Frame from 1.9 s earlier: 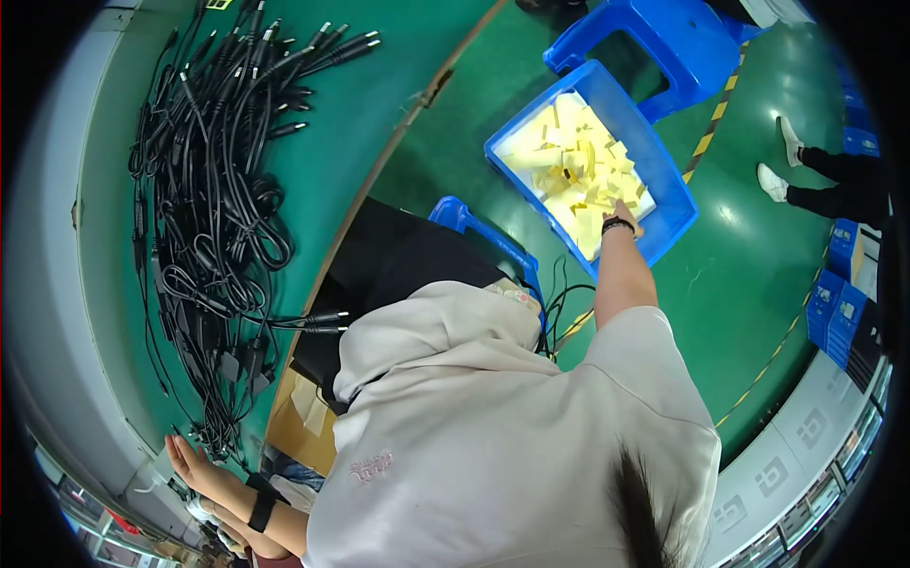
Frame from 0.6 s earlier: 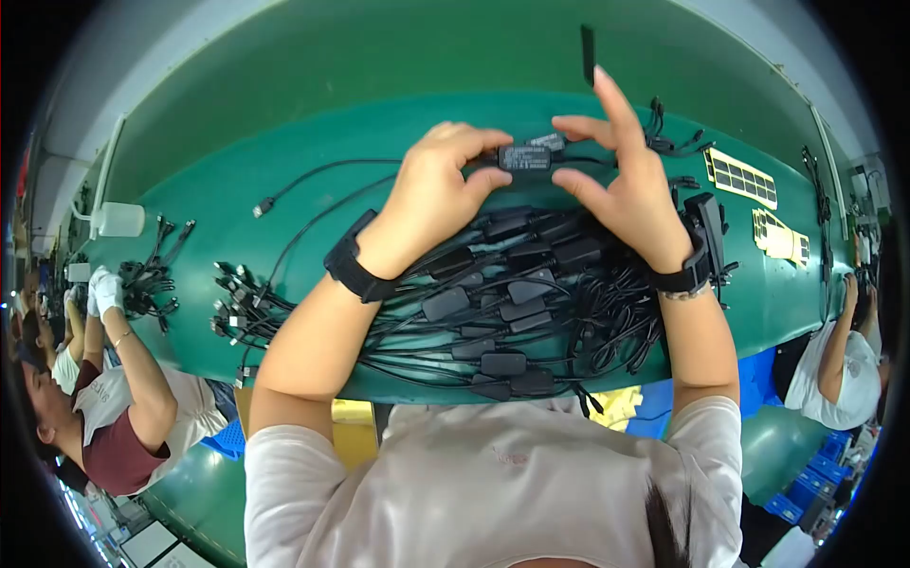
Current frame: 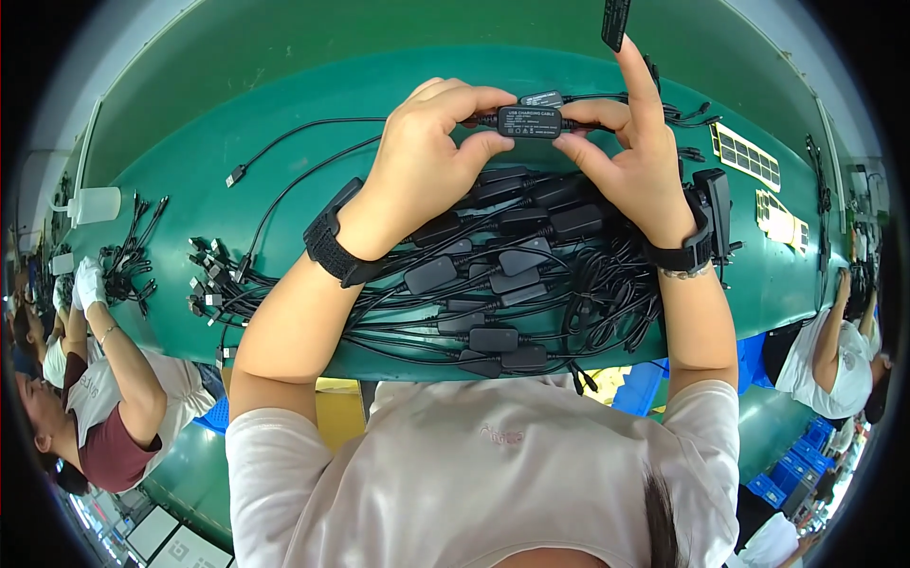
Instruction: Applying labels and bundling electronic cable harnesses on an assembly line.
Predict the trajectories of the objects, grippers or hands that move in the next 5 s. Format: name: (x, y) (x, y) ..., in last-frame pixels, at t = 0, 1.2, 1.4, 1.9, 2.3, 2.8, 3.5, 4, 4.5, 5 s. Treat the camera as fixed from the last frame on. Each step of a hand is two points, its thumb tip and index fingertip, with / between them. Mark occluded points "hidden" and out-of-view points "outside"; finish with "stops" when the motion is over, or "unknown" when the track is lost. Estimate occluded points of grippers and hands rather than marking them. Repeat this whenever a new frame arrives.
black USB cable with inline box: (529, 122) (534, 145) (531, 159) (527, 171) (533, 164) (533, 171) (538, 178) (542, 172) (532, 161) (531, 167)
black printed label: (530, 122) (535, 145) (533, 159) (529, 170) (535, 164) (534, 170) (539, 178) (544, 172) (533, 161) (533, 167)
black printed label: (616, 21) (676, 62) (698, 129) (692, 121) (700, 133) (678, 120) (587, 188) (719, 71) (672, 179) (697, 105)
left hand: (499, 140)/(509, 100) (516, 161)/(513, 125) (521, 179)/(524, 148) (526, 191)/(526, 160) (528, 185)/(528, 156) (533, 193)/(531, 163) (532, 198)/(529, 168) (529, 194)/(524, 157) stops
right hand: (563, 140)/(615, 37) (565, 138)/(614, 43) (553, 161)/(571, 84) (558, 160)/(608, 96) (556, 163)/(565, 101) (557, 164)/(586, 97) (550, 178)/(531, 155) (581, 153)/(655, 54) (550, 164)/(535, 109) (551, 160)/(634, 79)

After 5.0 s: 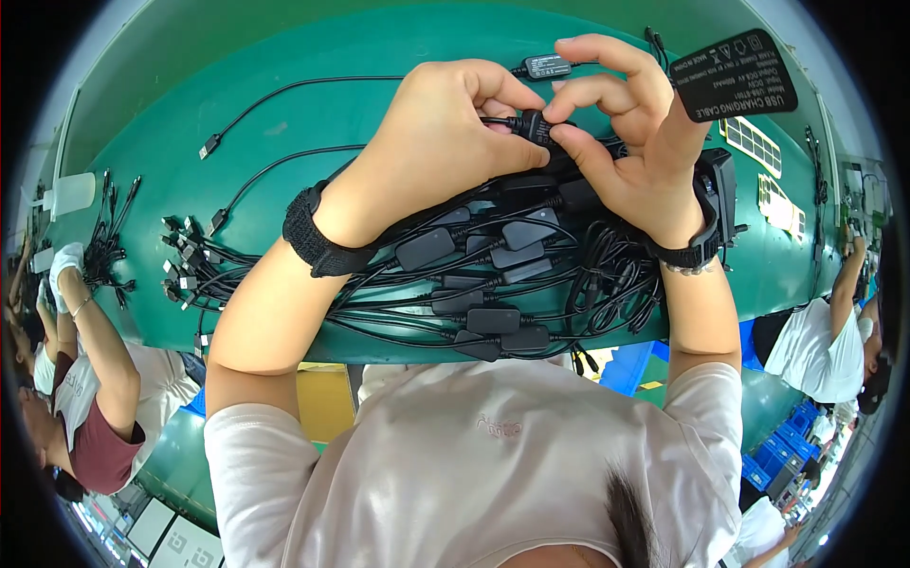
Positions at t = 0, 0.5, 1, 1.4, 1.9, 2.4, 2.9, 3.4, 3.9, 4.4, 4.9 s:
black USB cable with inline box: (542, 128) (540, 127) (540, 128) (542, 141) (551, 143) (558, 155) (552, 115) (548, 126) (556, 114) (561, 129) (567, 135)
black printed label: (543, 128) (542, 127) (541, 128) (544, 141) (560, 149) (589, 147) (569, 87) (574, 92) (663, 81) (581, 130) (574, 140)
black printed label: (734, 75) (715, 84) (726, 94) (651, 81) (722, 89) hidden hidden hidden hidden hidden hidden
left hand: (541, 159)/(529, 117) (538, 158)/(531, 119) (536, 154)/(531, 119) (533, 165)/(533, 133) (544, 173)/(533, 135) (579, 173)/(570, 142) (552, 91)/(545, 83) (537, 90)/(531, 82) (552, 141)/(536, 97) (553, 161)/(550, 107) (557, 167)/(547, 113)
right hand: (562, 122)/(679, 35) (564, 125)/(624, 43) (564, 124)/(653, 53) (559, 142)/(546, 80) (581, 140)/(561, 114) (604, 139)/outside (605, 104)/outside (610, 102)/outside (735, 150)/outside (657, 202)/(750, 76) (622, 135)/(673, 42)

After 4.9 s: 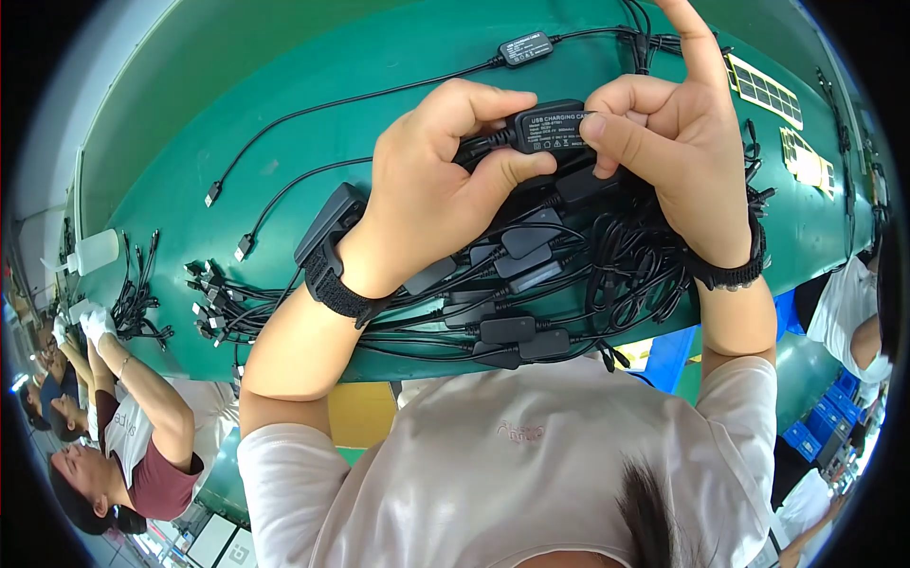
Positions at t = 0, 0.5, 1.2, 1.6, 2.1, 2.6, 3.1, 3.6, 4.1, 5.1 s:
black USB cable with inline box: (549, 126) (551, 126) (546, 128) (545, 125) (537, 113) (542, 125) (541, 125) (543, 124) (540, 124) (539, 101)
black printed label: (556, 131) (558, 129) (547, 131) (546, 127) (555, 143) (546, 127) (545, 127) (546, 125) (540, 125) (541, 101)
left hand: (545, 163)/(522, 106) (532, 162)/(521, 101) (532, 164)/(517, 106) (541, 167)/(517, 107) (523, 145)/(507, 95) (530, 158)/(512, 104) (538, 162)/(515, 106) (541, 160)/(516, 105) (532, 154)/(511, 101) (491, 93)/(511, 77)
right hand: (603, 118)/outside (600, 117)/outside (569, 121)/(623, 4) (563, 108)/outside (605, 136)/(668, 1) (584, 114)/outside (583, 115)/(627, 1) (579, 114)/(619, 3) (568, 111)/outside (623, 105)/(733, 4)

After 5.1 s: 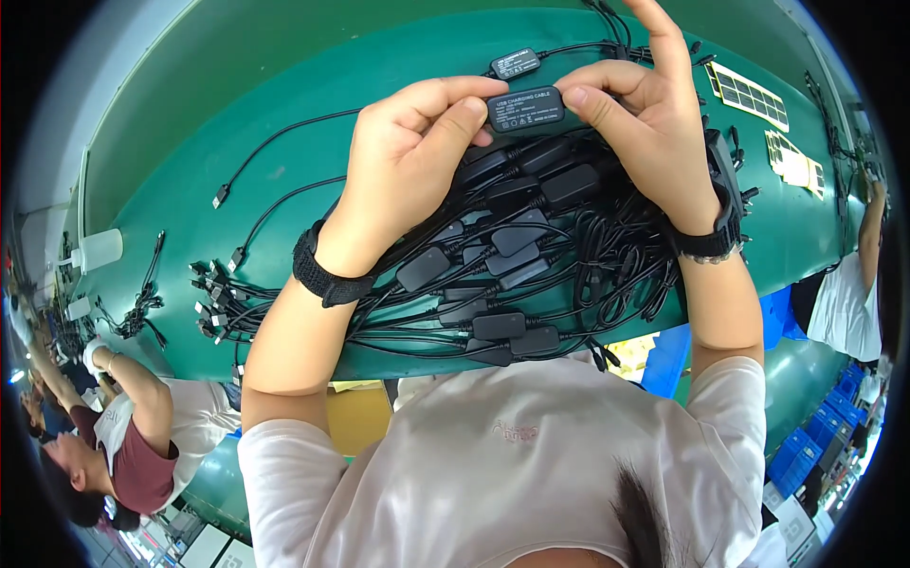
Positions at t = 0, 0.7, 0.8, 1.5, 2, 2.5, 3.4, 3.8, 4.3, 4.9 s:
black USB cable with inline box: (525, 109) (508, 74) (497, 59) (502, 62) (498, 69) stops
black printed label: (526, 109) (510, 72) (498, 56) (502, 60) (498, 68) stops
black printed label: hidden outside outside outside (577, 110) hidden hidden (560, 55) (670, 97) (539, 240)
black USB cable with inline box: hidden hidden hidden hidden hidden (580, 162) hidden (520, 198) (525, 191) (485, 148)
left hand: (482, 103)/(501, 89) (451, 80)/(451, 70) (414, 78)/(411, 64) (307, 117)/(306, 84) (477, 188)/(479, 137) (547, 193)/(541, 141) (121, 307)/(136, 290) (293, 256)/(283, 208) (502, 224)/(497, 176) (498, 252)/(498, 203)
right hand: (599, 110)/(695, 9) (627, 107)/outside (606, 89)/outside (602, 60)/outside (607, 125)/(608, 103) (626, 153)/(594, 85) unknown

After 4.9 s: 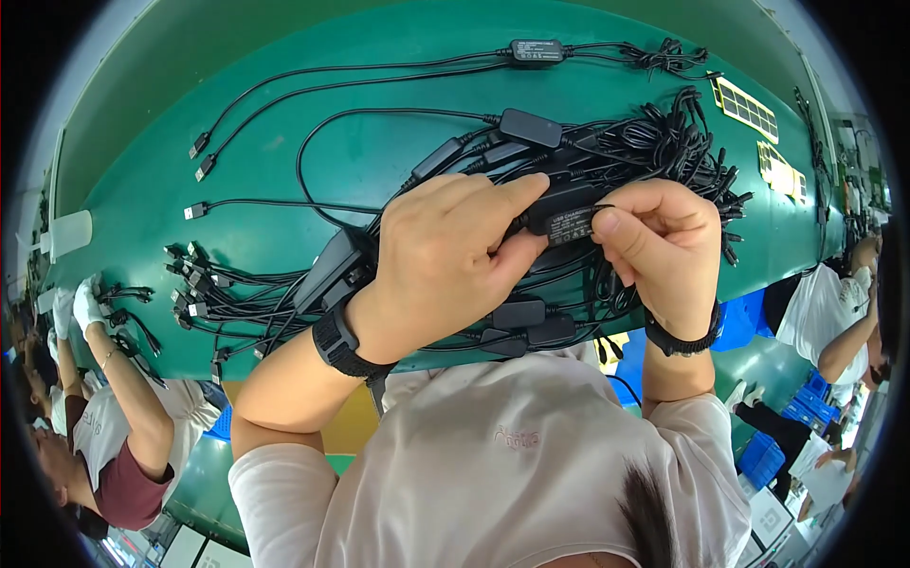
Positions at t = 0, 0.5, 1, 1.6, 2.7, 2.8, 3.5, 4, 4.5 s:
black printed label: (573, 226) (570, 215) (565, 221) (563, 214) (582, 241) (571, 213) (554, 204) stops
black USB cable with inline box: (559, 212) (563, 213) (560, 219) (558, 212) (553, 194) (554, 199) (552, 202) stops
left hand: (526, 236)/(538, 184) (536, 241)/(535, 194) (524, 241)/(532, 199) (536, 236)/(546, 188) (521, 220)/(521, 167) (520, 227)/(524, 183) (523, 229)/(535, 177) (524, 229)/(527, 184) (526, 230)/(524, 188)
right hand: (596, 215)/(602, 210) (591, 212)/(595, 197) (586, 215)/(590, 204) (580, 208)/(584, 201) (596, 253)/(605, 248) (593, 217)/(596, 206) (579, 200)/(578, 192) (570, 203)/(571, 195) (568, 202)/(574, 197)

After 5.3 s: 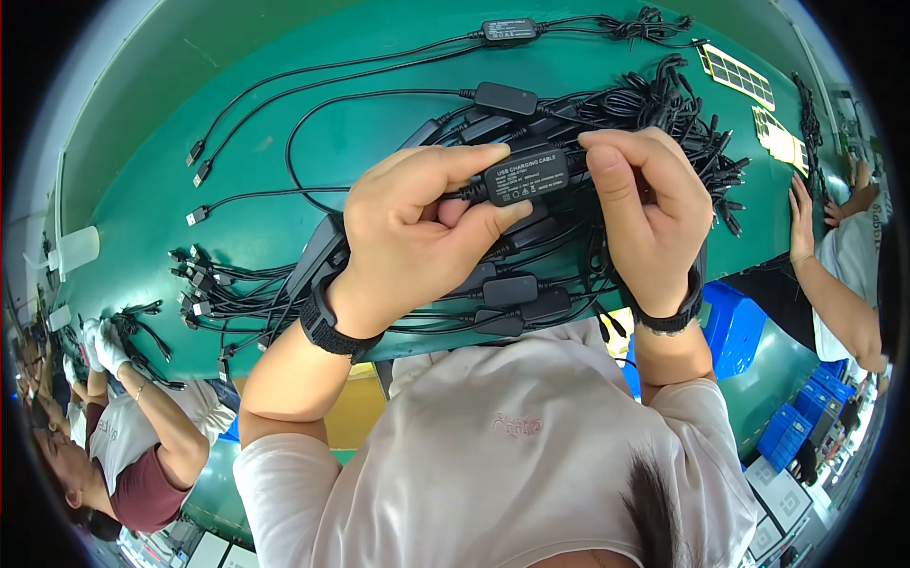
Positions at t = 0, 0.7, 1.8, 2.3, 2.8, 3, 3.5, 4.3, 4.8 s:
black printed label: (530, 176) (503, 132) (507, 26) stops
black USB cable with inline box: (528, 176) (503, 132) (506, 29) stops
yellow sheet of black labels: (737, 75) (737, 75) (722, 71) (720, 70) (667, 46) (498, 136) (434, 153) (423, 212) (414, 207)
left hand: (510, 206)/(498, 150) (449, 133)/(446, 95) (222, 140)/(214, 100) (192, 252)/(178, 227) (530, 150)/outside (432, 86)/(432, 72) (492, 158)/(504, 61) (514, 194)/(486, 197) (513, 198)/(489, 198)
right hand: (586, 152)/(596, 140) (624, 144)/(625, 84) (740, 85)/(738, 53) (729, 78)/(718, 57) (710, 35)/(700, 0) (605, 91)/(566, 19) (553, 140)/(557, 68) (543, 183)/(537, 161) (541, 189)/(540, 159)

